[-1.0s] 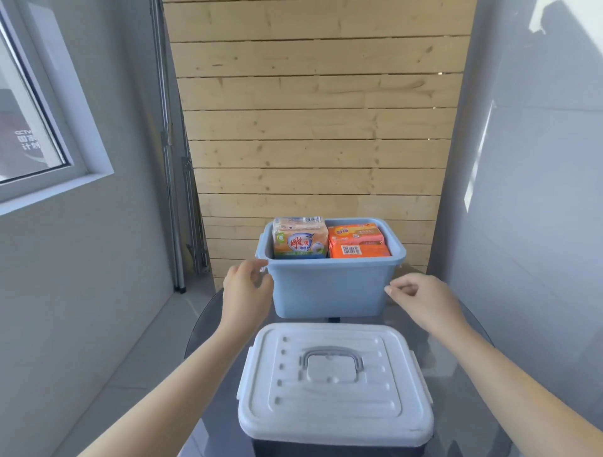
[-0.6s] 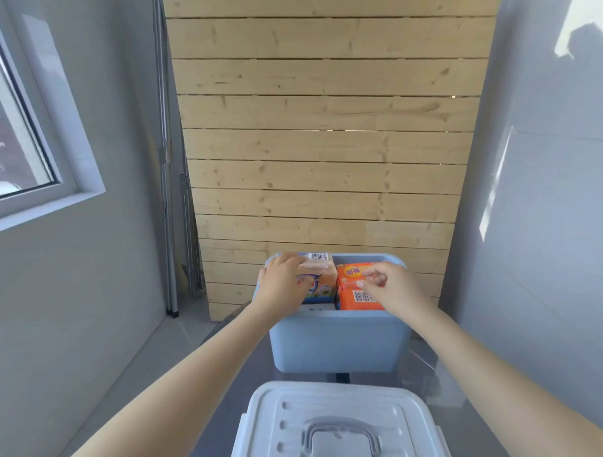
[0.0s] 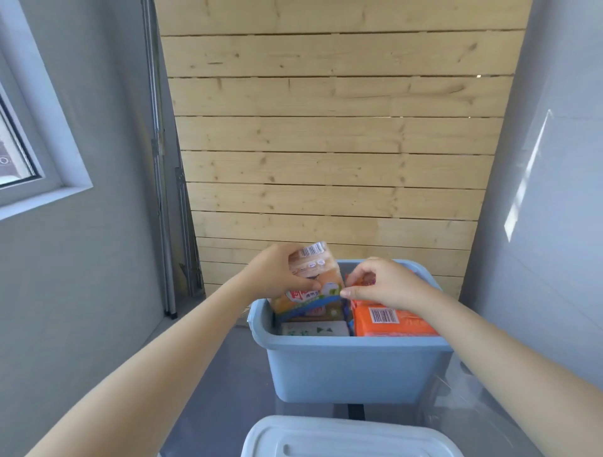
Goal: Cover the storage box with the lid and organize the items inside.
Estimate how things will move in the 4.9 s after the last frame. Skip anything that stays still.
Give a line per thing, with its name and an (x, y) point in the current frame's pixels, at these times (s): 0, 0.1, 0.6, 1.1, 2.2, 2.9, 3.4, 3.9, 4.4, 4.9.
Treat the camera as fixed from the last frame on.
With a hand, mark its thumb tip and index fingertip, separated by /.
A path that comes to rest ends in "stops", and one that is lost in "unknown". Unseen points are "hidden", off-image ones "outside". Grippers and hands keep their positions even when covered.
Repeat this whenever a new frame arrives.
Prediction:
peach and blue wrapped soap pack: (307, 280) (306, 267) (251, 254) (239, 263) (249, 258) (313, 310) (320, 316) (311, 321) stops
white and green wrapped soap pack: (314, 329) (314, 329) (307, 328) (306, 327) (310, 295) (314, 289) (316, 284) stops
left hand: (322, 287)/(308, 266) (321, 275)/(304, 246) (268, 241)/(243, 238) (254, 245)/(233, 247) (265, 246)/(240, 235) (330, 316)/(325, 270) (307, 300)/(318, 282) (304, 285)/(307, 266) (270, 407)/(263, 371) outside
right hand: (337, 291)/(345, 285) (338, 291)/(344, 284) (321, 331)/(320, 315) (318, 332)/(321, 314) (312, 282)/(311, 281) (348, 262)/(341, 288) (322, 297)/(319, 287) (327, 300)/(326, 290) (433, 429)/(421, 423) outside

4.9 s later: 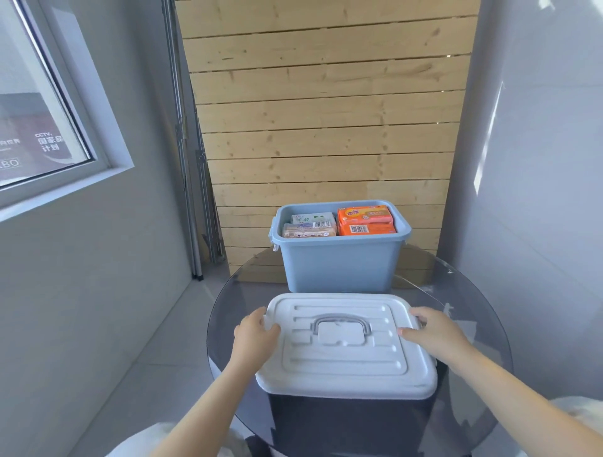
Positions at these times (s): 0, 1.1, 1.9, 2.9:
white plastic lid with gray handle: (344, 342) (339, 238) stops
left hand: (273, 327)/(272, 325) (280, 213)/(284, 209) (286, 215)/(286, 233) (280, 210)/(272, 218)
right hand: (397, 329)/(407, 309) (383, 209)/(393, 197) (382, 212)/(391, 231) (395, 210)/(403, 220)

